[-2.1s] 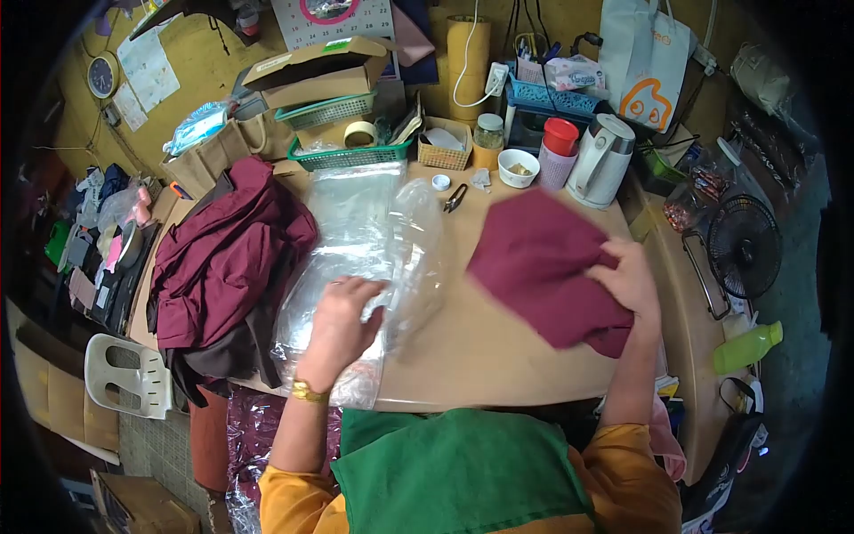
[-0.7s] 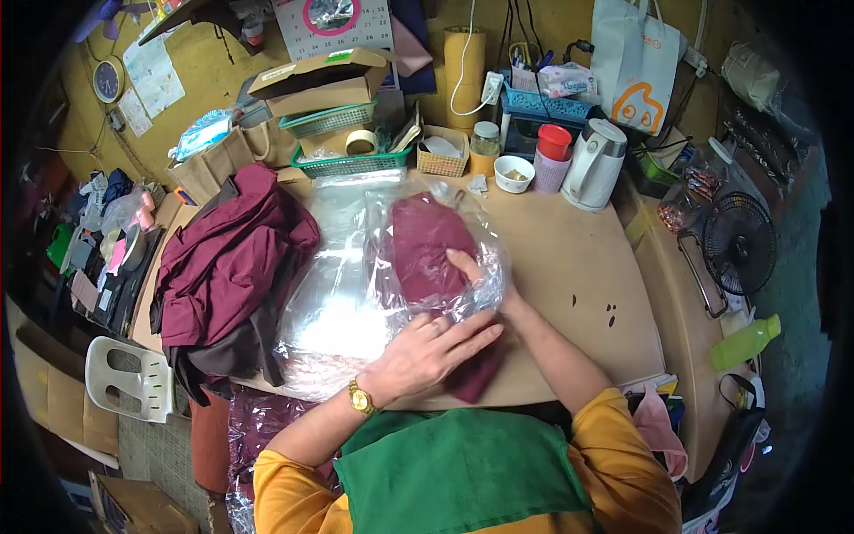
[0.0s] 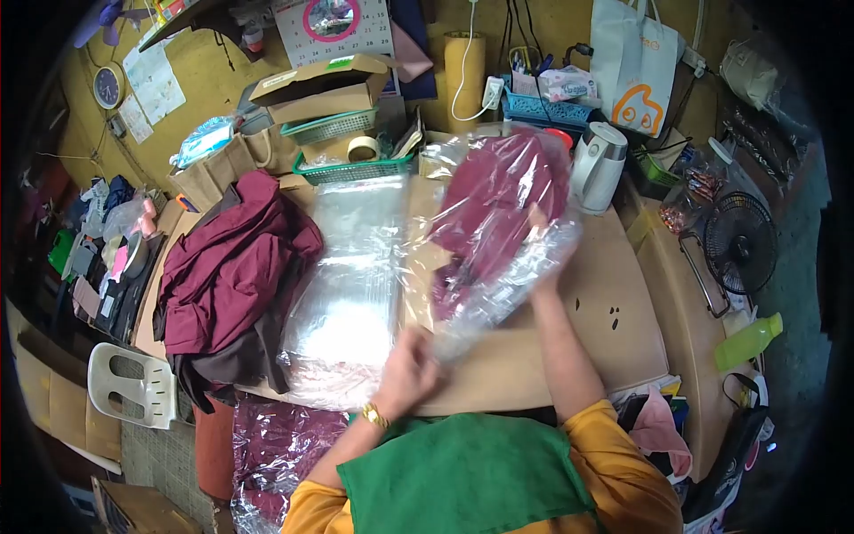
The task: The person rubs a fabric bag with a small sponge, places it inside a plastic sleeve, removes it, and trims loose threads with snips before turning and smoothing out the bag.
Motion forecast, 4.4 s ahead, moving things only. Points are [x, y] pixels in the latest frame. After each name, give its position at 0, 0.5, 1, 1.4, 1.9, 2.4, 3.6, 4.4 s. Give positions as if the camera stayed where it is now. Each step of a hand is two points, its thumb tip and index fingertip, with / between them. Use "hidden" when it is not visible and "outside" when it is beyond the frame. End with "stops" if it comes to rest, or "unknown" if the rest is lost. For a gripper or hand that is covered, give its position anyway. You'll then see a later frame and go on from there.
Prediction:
maroon fabric shoulder bag: [491, 214] [518, 288] [532, 291] [516, 306] [511, 312] [507, 306] [392, 297] [377, 311]
clear plastic sleeve: [487, 240] [509, 301] [535, 310] [516, 311] [524, 313] [523, 313] [411, 306] [429, 310]
left hand: [429, 356]/[426, 336] [488, 385]/[511, 334] [491, 437]/[525, 408] [429, 298]/[395, 274] [449, 329]/[438, 302] [443, 330]/[438, 317] [330, 302]/[306, 284] [332, 378]/[303, 353]
right hand: [522, 209]/[532, 204] [482, 357]/[446, 343] [463, 297]/[467, 260] [435, 331]/[429, 293] [499, 266]/[506, 237] [480, 272]/[483, 236] [441, 322]/[438, 319] [585, 322]/[586, 330]

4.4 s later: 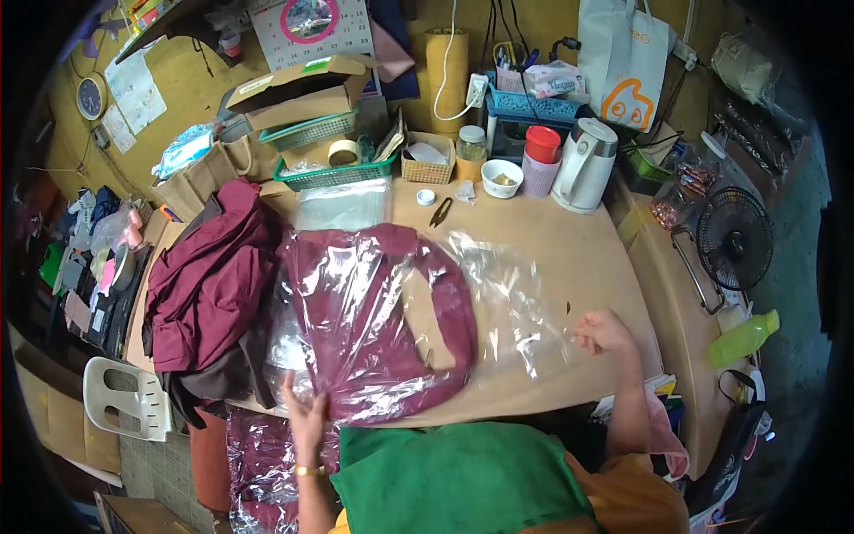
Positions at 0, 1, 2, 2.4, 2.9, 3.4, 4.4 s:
maroon fabric shoulder bag: [363, 320] [374, 326] [393, 289] [293, 317] [364, 314] stops
clear plastic sleeve: [414, 320] [426, 324] [418, 261] [267, 223] [423, 312] [426, 313] [430, 318]
left hand: [319, 392]/[289, 368] [379, 342]/[355, 313] [355, 332]/[329, 303] [359, 349]/[377, 332] [313, 353]/[284, 320] [387, 332]/[361, 300] [381, 337]/[360, 304]
right hand: [576, 327]/[578, 334] [574, 235]/[574, 233] [453, 117]/[447, 110] outside [559, 264]/[559, 263] [462, 313]/[449, 309] [493, 307]/[480, 286]

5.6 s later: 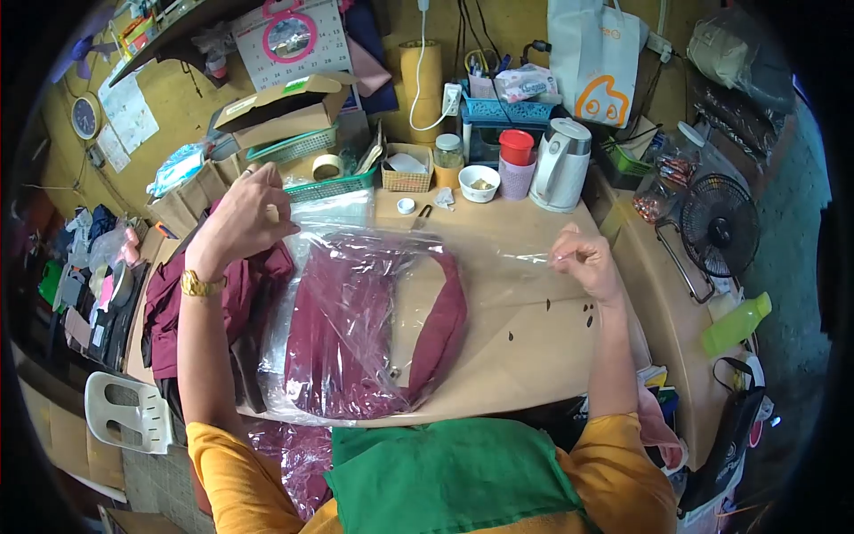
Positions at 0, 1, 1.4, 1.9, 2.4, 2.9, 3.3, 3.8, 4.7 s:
maroon fabric shoulder bag: [360, 323] [340, 330] [346, 320] stops
clear plastic sleeve: [400, 307] [378, 297] [397, 303] [372, 319] [364, 323] [378, 325] stops
left hand: [289, 231]/[279, 219] [256, 211]/[248, 225] [301, 232]/[286, 232] [442, 284]/[440, 227] [439, 306]/[423, 256] [431, 307]/[441, 297] [435, 311]/[434, 305] [419, 328]/[416, 333] [435, 315]/[435, 312]
right hand: [546, 269]/[551, 264] [561, 248]/[563, 254] [580, 244]/[573, 248] [423, 286]/[430, 281] [445, 285]/[440, 270] [460, 265]/[426, 278] [446, 278]/[441, 272] [488, 274]/[489, 262] [460, 333]/[465, 327]

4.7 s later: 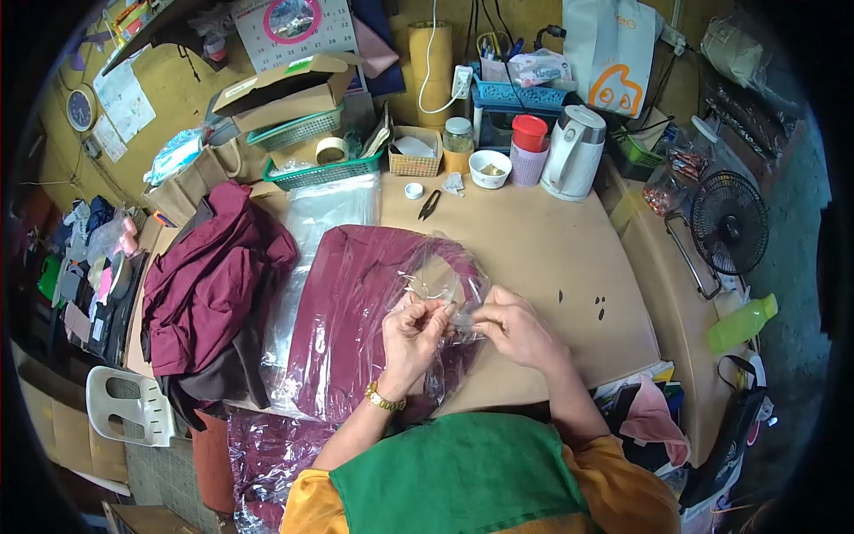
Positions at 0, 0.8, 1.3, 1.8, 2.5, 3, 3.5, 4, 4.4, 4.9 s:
maroon fabric shoulder bag: [360, 320] [360, 320] [360, 320] [360, 320] [406, 305] [402, 310] [403, 311] [406, 310] [409, 310] [488, 229]
clear plastic sleeve: [384, 320] [381, 319] [382, 319] [394, 318] [434, 300] [426, 303] [441, 306] [441, 302] [441, 304] [423, 229]
left hand: [450, 308]/[449, 305] [456, 323]/[453, 310] [468, 322]/[467, 299] [469, 331]/[470, 330] [390, 327]/[366, 298] stops
right hand: [476, 328]/[480, 321] [465, 318]/[466, 307] [484, 315]/[485, 324] [519, 280]/[521, 284] [516, 293]/[530, 297] [517, 279]/[513, 267] [577, 269]/[578, 252] [529, 205]/[529, 196] [537, 237]/[534, 229] [320, 233]/[312, 206]

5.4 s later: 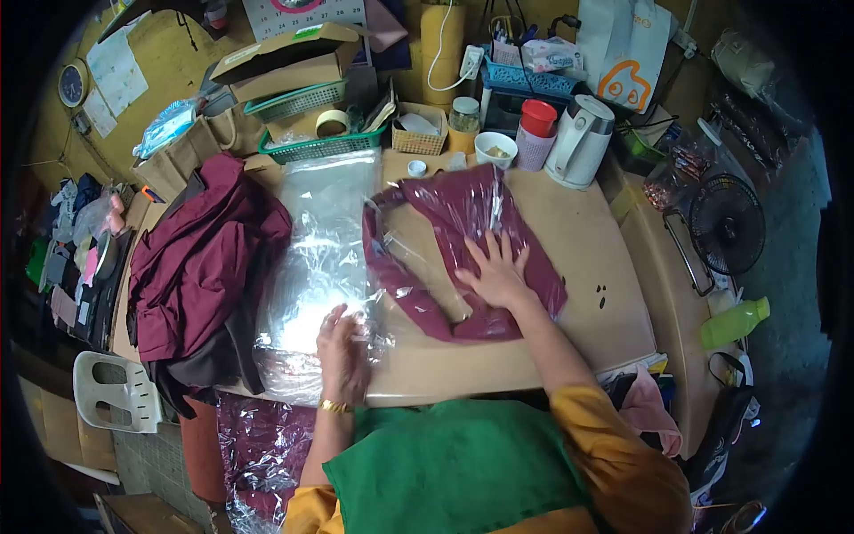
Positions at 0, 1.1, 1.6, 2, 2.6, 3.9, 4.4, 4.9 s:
maroon fabric shoulder bag: [474, 254] [488, 268] [482, 266] [482, 266] [482, 266] [390, 329] [251, 480] [278, 454]
clear plastic sleeve: [427, 267] [428, 280] [412, 281] [412, 278] [414, 278] [319, 376] [247, 500] [267, 474]
left hand: [345, 318]/[343, 308] [344, 288]/[305, 255] [327, 239]/[327, 257] [282, 233]/[292, 229] [293, 314]/[271, 286] [226, 397]/[228, 377] [223, 508]/[201, 511] [260, 451]/[233, 450]
right hand: [460, 275]/[471, 241] [467, 217]/[481, 191] [469, 216]/[481, 190] [468, 216]/[481, 189] [466, 215]/[479, 190] [454, 279]/[441, 270] [259, 441]/[251, 433] [326, 472]/[308, 456]

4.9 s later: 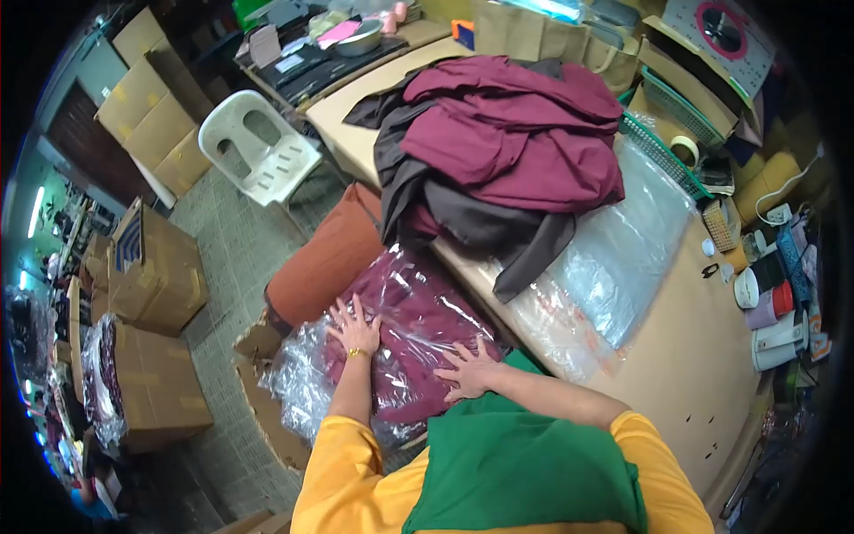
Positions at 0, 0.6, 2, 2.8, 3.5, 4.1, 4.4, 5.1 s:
maroon fabric shoulder bag: [407, 340] [437, 347] stops
clear plastic sleeve: [380, 350] [416, 366] stops
black thread snips: [710, 270] [710, 270] [671, 374] [689, 346] [677, 318] [694, 345] [680, 342] [682, 340]
maroon bag with dark lining: [504, 147] [504, 147] [623, 309] [652, 353] [670, 378] stops
left hand: [380, 318]/[354, 295] [478, 116]/[484, 89] [657, 402]/[664, 379] [667, 340]/[679, 330] [672, 322]/[675, 305] [666, 340]/[667, 312] [679, 331]/[676, 334] [682, 343]/[677, 316]
right hand: [445, 399]/[436, 369] [676, 292]/[672, 280] [677, 373]/[688, 355] [697, 339]/[691, 340] [676, 328]/[674, 316] [699, 332]/[701, 338] [688, 344]/[696, 342] [692, 338]/[692, 345]

